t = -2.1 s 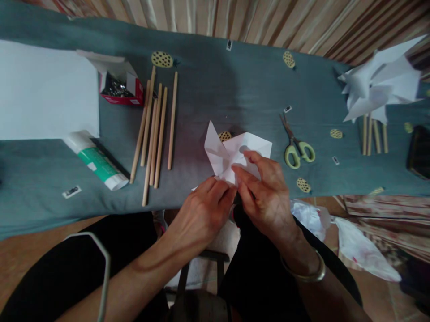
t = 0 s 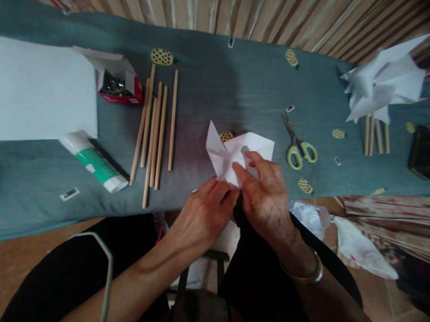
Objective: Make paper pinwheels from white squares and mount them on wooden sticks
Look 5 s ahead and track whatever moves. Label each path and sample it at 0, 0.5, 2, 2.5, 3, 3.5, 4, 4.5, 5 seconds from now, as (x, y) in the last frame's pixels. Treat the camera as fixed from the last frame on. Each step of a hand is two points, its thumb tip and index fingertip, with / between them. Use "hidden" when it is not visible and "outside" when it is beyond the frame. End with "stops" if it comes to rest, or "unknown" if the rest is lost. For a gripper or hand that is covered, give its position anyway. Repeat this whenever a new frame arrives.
white paper pinwheel: (232, 164) (233, 163) (225, 161) (220, 166) (218, 166) stops
left hand: (237, 199)/(237, 197) (236, 197)/(237, 199) (201, 178)/(212, 168) (226, 212)/(230, 195) (221, 209)/(231, 198) (220, 209)/(235, 193) (225, 215)/(237, 199) (221, 209)/(228, 202) (220, 208)/(228, 200)
right hand: (243, 179)/(232, 167) (238, 177)/(230, 167) (267, 166)/(263, 153) (252, 180)/(253, 170) (268, 179)/(261, 175) (249, 190)/(239, 182) (236, 184)/(227, 183) (231, 182)/(226, 178) (231, 183)/(227, 176)

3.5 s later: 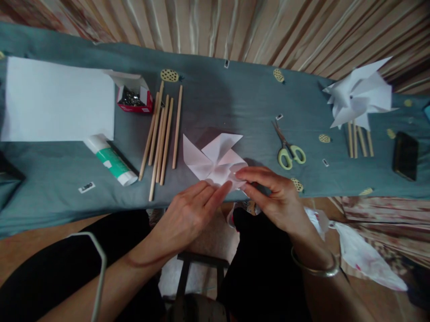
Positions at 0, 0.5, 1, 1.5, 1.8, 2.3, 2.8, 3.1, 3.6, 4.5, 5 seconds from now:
left hand: (218, 202)/(231, 187) (222, 206)/(233, 193) (219, 202)/(225, 196) (218, 201)/(225, 195) (218, 201)/(224, 196) (217, 201)/(225, 195) (215, 200)/(224, 196) (215, 200)/(223, 197) (217, 199)/(223, 198) (187, 182)/(198, 172) (191, 170)/(201, 161)
right hand: (243, 185)/(235, 178) (232, 180)/(224, 180) (228, 178)/(223, 176) (227, 179)/(224, 174) (227, 182)/(222, 173) (226, 182)/(219, 171) (229, 181)/(222, 171) (226, 180)/(214, 170) (224, 180)/(215, 170) (226, 178)/(210, 169) (225, 182)/(212, 170)

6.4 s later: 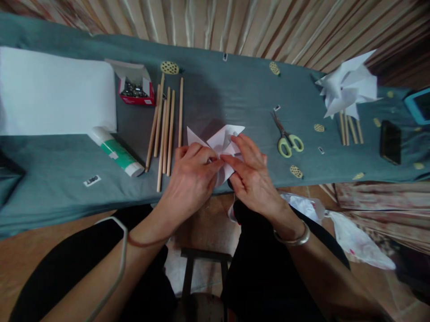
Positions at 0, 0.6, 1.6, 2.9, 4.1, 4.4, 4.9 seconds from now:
left hand: (219, 169)/(224, 167) (217, 168)/(221, 171) (209, 162)/(217, 161) (216, 162)/(216, 170) (214, 160)/(217, 160) (213, 156)/(218, 154) (209, 158)/(219, 157)
right hand: (236, 173)/(218, 158) (243, 164)/(225, 156) (233, 171)/(217, 162) (229, 166)/(211, 153) (233, 166)/(218, 157) (241, 168)/(221, 153) (243, 163)/(225, 155)

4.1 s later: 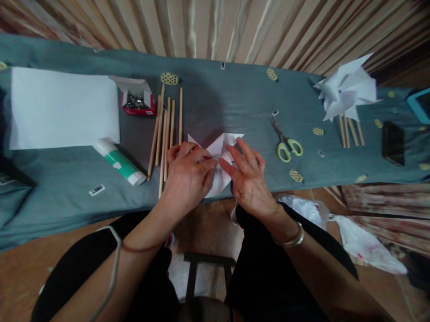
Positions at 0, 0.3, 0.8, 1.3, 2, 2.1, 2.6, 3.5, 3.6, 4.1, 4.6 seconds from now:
white paper pinwheel: (218, 159) (219, 159) (221, 162) (220, 164) (219, 164) (220, 162) (225, 164) (224, 162) (224, 162) (240, 147) (235, 152)
left hand: (214, 167)/(217, 167) (212, 164)/(218, 161) (209, 165)/(218, 164) (213, 170)/(219, 170) (214, 170)/(218, 172) (214, 169)/(218, 173) (210, 164)/(217, 152) (200, 175)/(188, 137) (201, 173)/(185, 135) (206, 158)/(193, 137) (222, 170)/(217, 164)
right hand: (233, 172)/(218, 163) (240, 174)/(221, 160) (242, 169)/(225, 162) (239, 171)/(219, 167) (236, 175)/(218, 168) (242, 175)/(220, 162) (246, 161)/(246, 142) (237, 159)/(239, 143) (237, 159)/(241, 142) (262, 151)/(266, 131) (259, 152)/(255, 123)

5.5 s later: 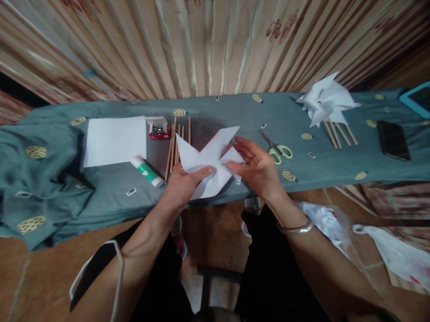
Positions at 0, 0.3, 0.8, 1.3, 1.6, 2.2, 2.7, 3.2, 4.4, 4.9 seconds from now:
white paper pinwheel: (215, 165) (215, 167) (215, 170) (214, 172) (213, 167) (208, 156) (65, 120) (55, 124) (82, 117) (125, 121)
left hand: (216, 169)/(210, 163) (217, 168)/(210, 164) (220, 173)/(211, 163) (219, 175)/(211, 166) (216, 166)/(209, 159) (210, 161)/(205, 158) (77, 126)/(57, 122) (63, 127)/(51, 120) (88, 121)/(77, 112) (129, 123)/(121, 119)
right hand: (225, 164)/(231, 139) (220, 170)/(232, 136) (218, 171)/(232, 137) (217, 173)/(229, 141) (218, 171)/(232, 139) (259, 140)/(260, 135) (171, 139)/(165, 138) (155, 129)/(154, 129) (158, 126)/(156, 127) (218, 165)/(216, 166)

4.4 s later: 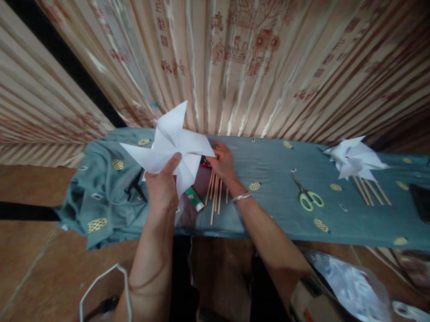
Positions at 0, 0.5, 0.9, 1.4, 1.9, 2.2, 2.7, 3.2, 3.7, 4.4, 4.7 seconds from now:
white paper pinwheel: (177, 150) (202, 156) (234, 164) (244, 169) (247, 172) (248, 173) (249, 174) (248, 174) stops
left hand: (181, 154)/(173, 146) (207, 160)/(198, 154) (238, 165)/(229, 162) (247, 171)/(239, 168) (252, 174)/(244, 170) (251, 175)/(243, 171) stops
right hand: (207, 156)/(204, 155) (254, 198)/(252, 200) (274, 192)/(266, 187) (267, 196)/(263, 197) (267, 200)/(263, 203) (277, 196)/(274, 192) (278, 193)/(271, 188) (272, 196)/(268, 197) (280, 191)/(272, 190) (271, 193)/(269, 193) (276, 193)/(272, 191)

